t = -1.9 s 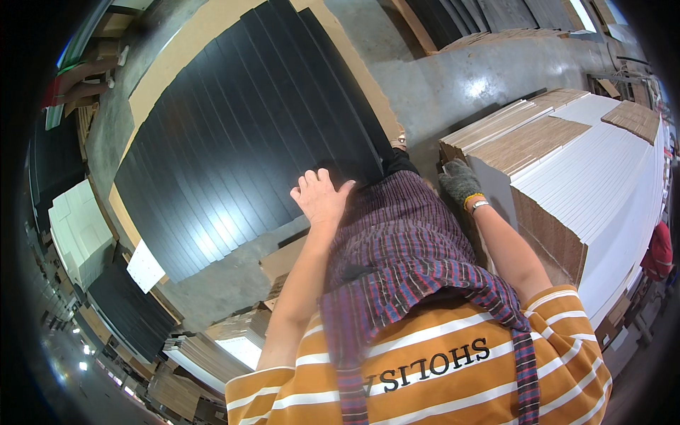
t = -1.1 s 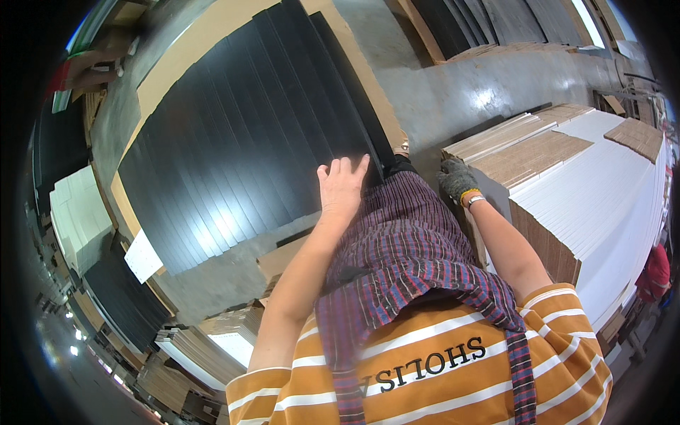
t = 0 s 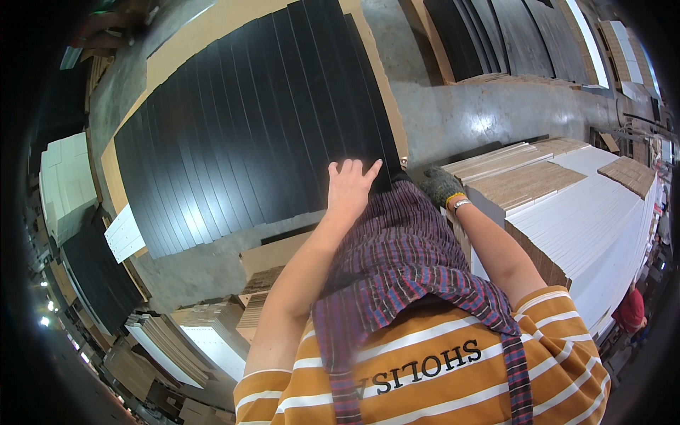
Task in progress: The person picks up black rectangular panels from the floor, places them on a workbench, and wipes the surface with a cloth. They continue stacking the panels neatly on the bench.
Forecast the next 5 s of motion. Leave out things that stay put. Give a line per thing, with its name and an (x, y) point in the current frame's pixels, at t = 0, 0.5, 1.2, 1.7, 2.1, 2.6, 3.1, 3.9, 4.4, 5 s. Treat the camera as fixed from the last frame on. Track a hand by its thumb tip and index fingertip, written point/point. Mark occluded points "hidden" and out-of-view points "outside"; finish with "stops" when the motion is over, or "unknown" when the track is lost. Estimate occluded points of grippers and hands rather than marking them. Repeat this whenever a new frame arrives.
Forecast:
left hand: (359, 183)/(378, 160) (320, 201)/(311, 177) (199, 260)/(185, 259) (230, 274)/(217, 269) (213, 281)/(209, 276) (160, 257)/(159, 248) (167, 253)/(165, 239) (179, 241)/(169, 234) (180, 237)/(178, 222) (199, 234)/(196, 224)
right hand: (424, 176)/(426, 177) (404, 149)/(406, 143) (402, 140)/(413, 138) (405, 140)/(417, 137) (425, 136)/(424, 140) (380, 263)/(385, 257) (362, 255)/(363, 254) (325, 272)/(333, 269) (320, 275)/(329, 271) (326, 278)/(329, 274)

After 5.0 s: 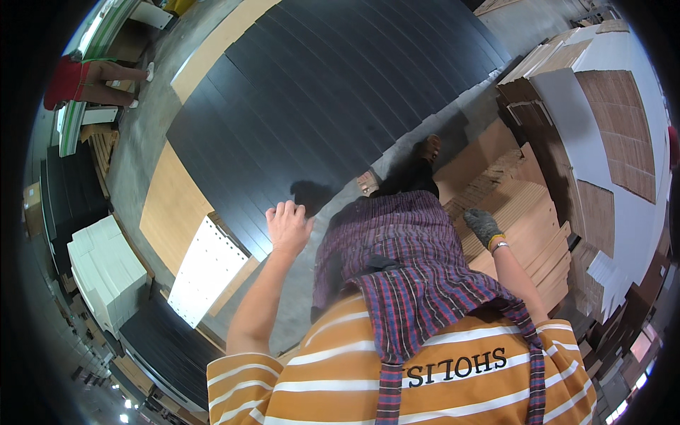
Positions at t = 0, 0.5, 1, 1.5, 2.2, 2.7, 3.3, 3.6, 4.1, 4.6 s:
left hand: (312, 219)/(304, 208) (323, 206)/(305, 210) (321, 203)/(342, 177) (335, 194)/(347, 178) (344, 180)/(348, 177) (354, 176)/(370, 162) (370, 157)/(389, 137) (381, 156)/(386, 142) (379, 155)/(380, 147) (402, 140)/(421, 116)
right hand: (466, 218)/(464, 215) (458, 227)/(460, 222) (460, 227)/(460, 224) (461, 233)/(458, 229) (461, 234)/(457, 229) (461, 233)/(457, 227) (461, 230)/(458, 226) (463, 227)/(462, 225) (470, 219)/(468, 214) (468, 222)/(464, 219)

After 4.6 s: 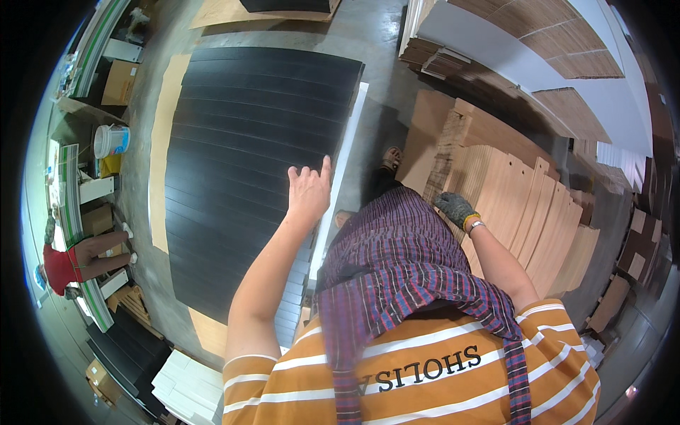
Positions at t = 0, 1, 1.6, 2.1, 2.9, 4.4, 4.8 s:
left hand: (323, 189)/(325, 159) (324, 168)/(322, 161) (321, 169)/(316, 128) (316, 162)/(305, 127) (322, 115)/(319, 103) (247, 185)/(218, 187) (251, 186)/(227, 183)
right hand: (437, 204)/(435, 202) (440, 204)/(437, 203) (446, 191)/(440, 188) (446, 197)/(442, 194) (453, 204)/(449, 202) (347, 119)/(346, 117) (349, 110)/(352, 101)

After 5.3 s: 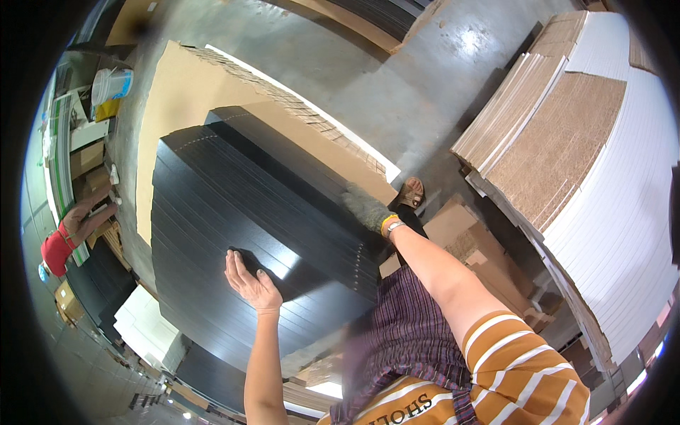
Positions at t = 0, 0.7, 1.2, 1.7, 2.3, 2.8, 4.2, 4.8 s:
left hand: (258, 270)/(234, 252) (258, 262)/(236, 245) (259, 246)/(237, 231) (259, 243)/(238, 228) (265, 228)/(249, 212) (282, 257)/(260, 244) (260, 140)/(268, 149) (179, 91)/(188, 92)
right hand: (342, 201)/(346, 189) (391, 212)/(391, 203) (499, 304)/(497, 300) (508, 302)/(508, 300) (526, 255)/(525, 257) (543, 155)/(543, 160) unknown

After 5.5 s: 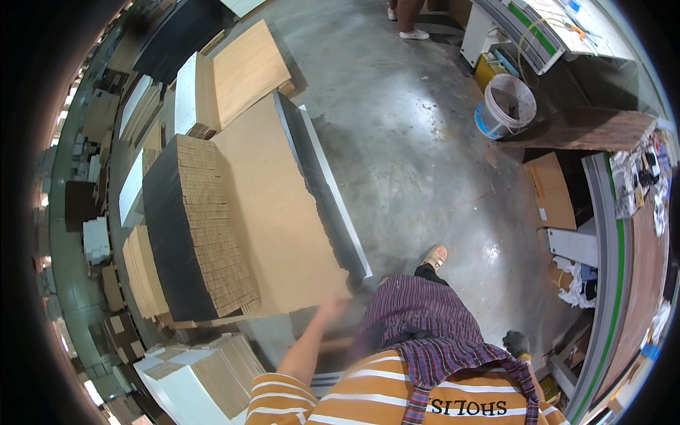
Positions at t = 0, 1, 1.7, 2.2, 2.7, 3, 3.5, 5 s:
left hand: (345, 305)/(342, 305) (310, 210)/(312, 211) (297, 167)/(300, 174) (290, 161)/(296, 166) (348, 105)/(349, 110) (416, 103)/(414, 107) (464, 142)/(461, 142) (641, 252)/(641, 255)
right hand: (502, 344)/(503, 344) (446, 140)/(446, 144) (375, 77)/(376, 79) (374, 72)/(374, 74) (473, 156)/(476, 166) (488, 184)/(488, 196) (532, 263)/(525, 268) (527, 353)/(525, 351)

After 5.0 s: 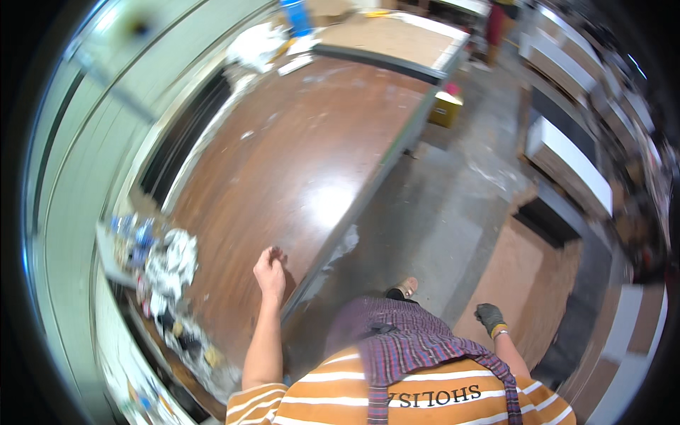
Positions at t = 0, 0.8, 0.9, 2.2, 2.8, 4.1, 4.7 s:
crumpled white wiping cloth: (178, 255) (207, 213) (204, 169) (306, 98) (209, 221) hidden hidden
left hand: (276, 258)/(277, 249) (212, 226)/(204, 226) (216, 186)/(205, 185) (313, 115)/(308, 111) (203, 244)/(194, 231) (506, 180)/(509, 179) (524, 184)/(520, 186)
right hand: (476, 313)/(474, 314) (478, 271)/(478, 270) (471, 257)/(470, 259) (466, 333)/(465, 335) (468, 307)/(470, 307) (505, 277)/(499, 282) (515, 246)/(512, 247)

